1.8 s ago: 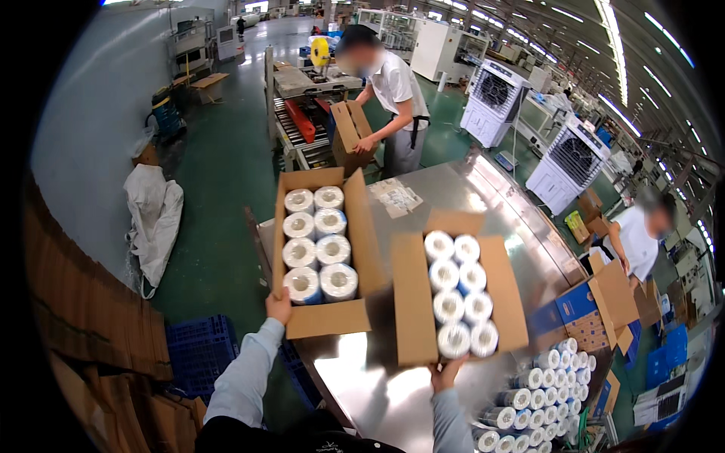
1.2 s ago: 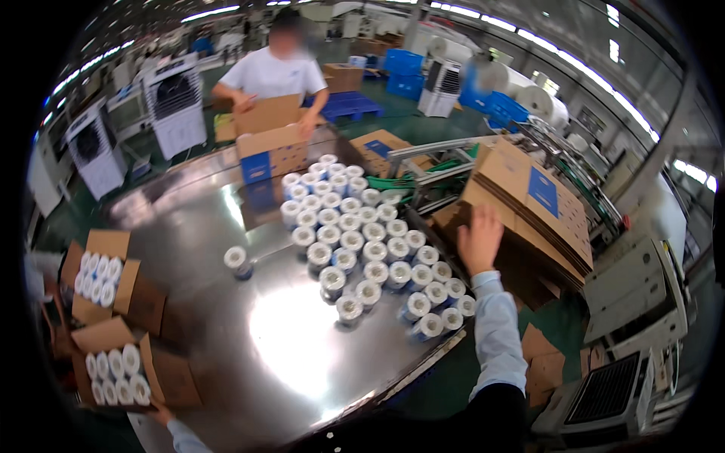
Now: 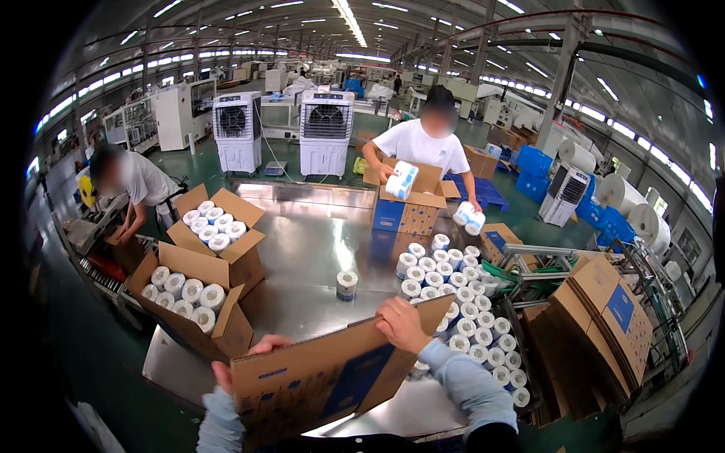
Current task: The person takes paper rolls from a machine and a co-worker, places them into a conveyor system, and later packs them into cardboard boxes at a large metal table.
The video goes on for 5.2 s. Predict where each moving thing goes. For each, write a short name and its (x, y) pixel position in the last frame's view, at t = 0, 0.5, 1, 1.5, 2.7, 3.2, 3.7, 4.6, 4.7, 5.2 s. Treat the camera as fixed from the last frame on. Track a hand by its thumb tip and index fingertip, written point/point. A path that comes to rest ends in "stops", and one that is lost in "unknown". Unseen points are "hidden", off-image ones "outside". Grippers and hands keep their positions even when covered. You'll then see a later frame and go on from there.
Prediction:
brown and blue cardboard box: (334, 374) (348, 360) (368, 347) (367, 361) (400, 357) (404, 416) (413, 413) stops
wrapped paper roll: hidden hidden hidden hidden hidden (425, 334) (421, 335) (551, 184) (560, 184) hidden
left hand: (208, 349)/(277, 346) (251, 313)/(279, 331) (348, 364)/(350, 353) (305, 396)/(303, 373) (336, 347)/(336, 320) (315, 392)/(315, 375) (405, 347)/(406, 347) (381, 362)/(390, 358) (383, 361)/(392, 357) (387, 341)/(395, 334)
right hand: (369, 326)/(378, 315) (416, 369)/(425, 359) (429, 371)/(443, 360) (422, 328)/(417, 328) (427, 335)/(437, 313) (475, 383)/(471, 386) (435, 348)/(433, 345) (539, 206)/(550, 194) (517, 225)/(527, 218) (453, 325)/(455, 311)

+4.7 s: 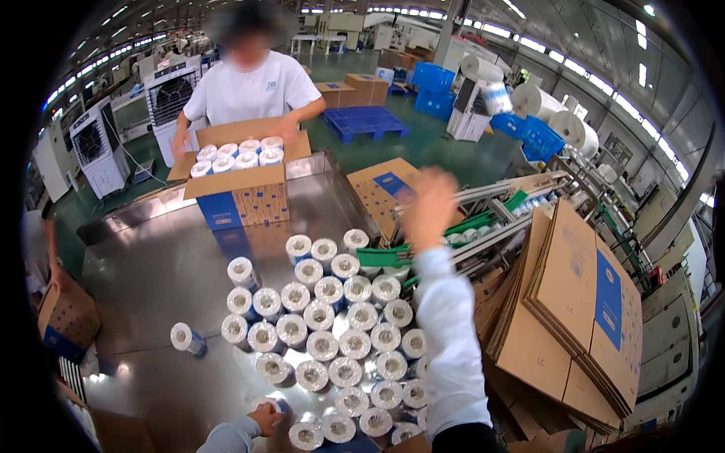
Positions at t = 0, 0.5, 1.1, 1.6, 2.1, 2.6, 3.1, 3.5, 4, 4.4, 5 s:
pair of wrapped paper rolls: (273, 387) (272, 389) (273, 385) (218, 398) outside outside outside stops
pair of wrapped paper rolls: (349, 386) (349, 386) (353, 388) (358, 386) outside outside outside stops
pair of wrapped paper rolls: (322, 431) (322, 431) (322, 431) (322, 431) (322, 431) (322, 431) (311, 429) (314, 420) (286, 417) outside outside
pair of wrapped paper rolls: hidden hidden hidden (377, 434) (377, 434) (377, 434) (375, 410) (380, 406) (374, 382) outside outside
left hand: (274, 428)/(285, 417) (265, 408)/(272, 394) (273, 396)/(275, 388) (198, 413)/(190, 396) outside outside (327, 424)/(314, 413) (331, 418)/(310, 413) (279, 423)/(265, 417) outside outside
right hand: (410, 195)/(429, 178) (342, 372)/(339, 352) (353, 399)/(335, 381) (357, 398)/(350, 389) outside outside (383, 411)/(380, 403) (376, 413)/(375, 405) (386, 392)/(387, 375) outside outside

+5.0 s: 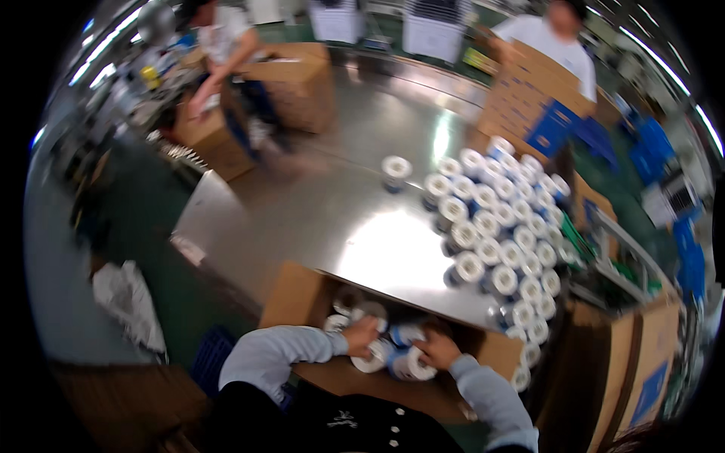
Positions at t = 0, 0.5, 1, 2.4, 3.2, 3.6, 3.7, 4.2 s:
brown and blue cardboard box: (385, 345) (385, 345) (385, 345) (385, 345) (385, 345) (385, 345) (385, 345) (399, 318)
pair of wrapped paper rolls: (369, 337) (390, 338) (379, 324) hidden hidden hidden hidden hidden
pair of wrapped paper rolls: hidden hidden (468, 261) (460, 268) (368, 312) (345, 317) stops
pair of wrapped paper rolls: hidden hidden (498, 284) (487, 297) (478, 348) (443, 355) stops
left hand: (367, 353)/(371, 338) (387, 350)/(393, 344) (390, 346)/(393, 343) (457, 280)/(459, 273) (354, 303)/(360, 294) (339, 334)/(356, 320) (350, 323)/(368, 307) (356, 227)/(361, 215)
right hand: (420, 357)/(412, 344) (423, 349)/(423, 339) (393, 344)/(396, 337) (480, 302)/(482, 291) (491, 343)/(480, 335) (441, 368)/(438, 351) (459, 345)/(458, 332) (497, 288)/(484, 294)

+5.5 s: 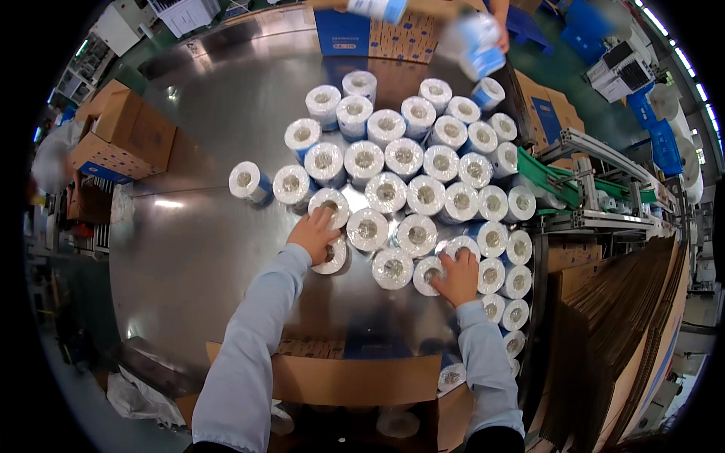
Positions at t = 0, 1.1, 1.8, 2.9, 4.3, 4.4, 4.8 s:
brown and blue cardboard box: (340, 396) (340, 396) (302, 416) (331, 404) stops
pair of wrapped paper rolls: (328, 231) (290, 423) (277, 436) hidden hidden hidden hidden
pair of wrapped paper rolls: (445, 265) outside (318, 443) hidden hidden hidden hidden
pair of wrapped paper rolls: hidden hidden (317, 337) (349, 273) (242, 419) stops
pair of wrapped paper rolls: hidden hidden hidden (444, 316) (395, 435) stops
left hand: (324, 247)/(334, 234) (297, 428)/(303, 415) unknown
right hand: (434, 279)/(441, 258) outside (351, 424)/(347, 415) (448, 330)/(442, 312) (463, 282)/(471, 260) (456, 269)/(462, 245) (453, 267)/(461, 254)

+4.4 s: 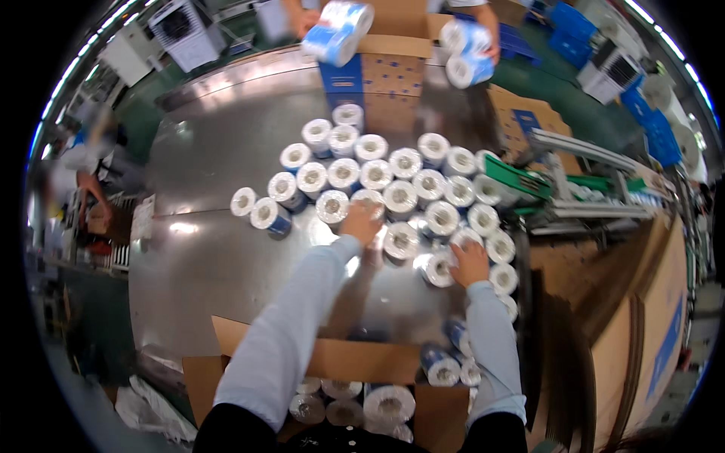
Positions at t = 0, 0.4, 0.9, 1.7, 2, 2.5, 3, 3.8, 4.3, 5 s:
brown and blue cardboard box: (334, 391) (334, 391) (334, 391) (334, 391) (321, 375) (223, 307) (133, 251) stops
brown and blue cardboard box: (659, 345) (659, 345) (659, 345) (659, 345) (659, 345) (659, 345) (659, 345) outside (211, 388) (229, 424)
pair of wrapped paper rolls: (400, 220) (402, 226) (395, 234) (291, 408) (276, 410) (276, 410) hidden hidden hidden hidden
pair of wrapped paper rolls: (451, 257) (457, 261) (453, 260) (329, 452) (318, 423) (318, 423) hidden hidden hidden hidden
left hand: (383, 226)/(382, 208) (410, 244)/(413, 222) (405, 249)/(403, 235) (294, 419)/(301, 408) (256, 414)/(257, 400) (222, 419)/(222, 420) (245, 397)/(244, 391) outside/(158, 440) outside/(211, 452) (94, 354)/(111, 348)
right hand: (453, 268)/(457, 247) (451, 268)/(459, 256) (448, 268)/(456, 256) outside/(343, 445) (395, 407)/(419, 384) (269, 387)/(277, 375) (568, 347)/(625, 333) outside (254, 372)/(229, 341) outside

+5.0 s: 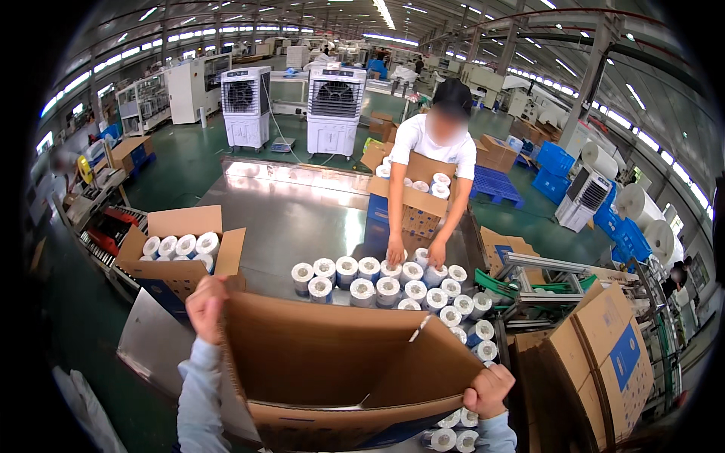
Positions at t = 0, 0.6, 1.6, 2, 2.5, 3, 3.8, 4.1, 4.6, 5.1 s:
brown and blue cardboard box: (351, 368) (385, 351) (364, 387) (297, 360) (367, 375) (353, 393) (359, 371) (364, 387) (362, 402) (355, 412)
left hand: (210, 296)/(216, 306) (312, 315)/(304, 314) (307, 413)/(308, 399) (190, 359)/(191, 356) (256, 381)/(256, 383) (275, 367)/(270, 346) (335, 343)/(332, 306) (356, 339)/(337, 332) (360, 347)/(333, 342) (348, 356)/(349, 352)
right hand: (466, 387)/(483, 389) (464, 357)/(484, 342) (454, 341)/(446, 340) (391, 393)/(387, 390) (352, 384)/(355, 379) (421, 410)/(430, 376) (382, 420)/(378, 391) (369, 450)/(358, 433) outside/(369, 439) (438, 354)/(437, 350)

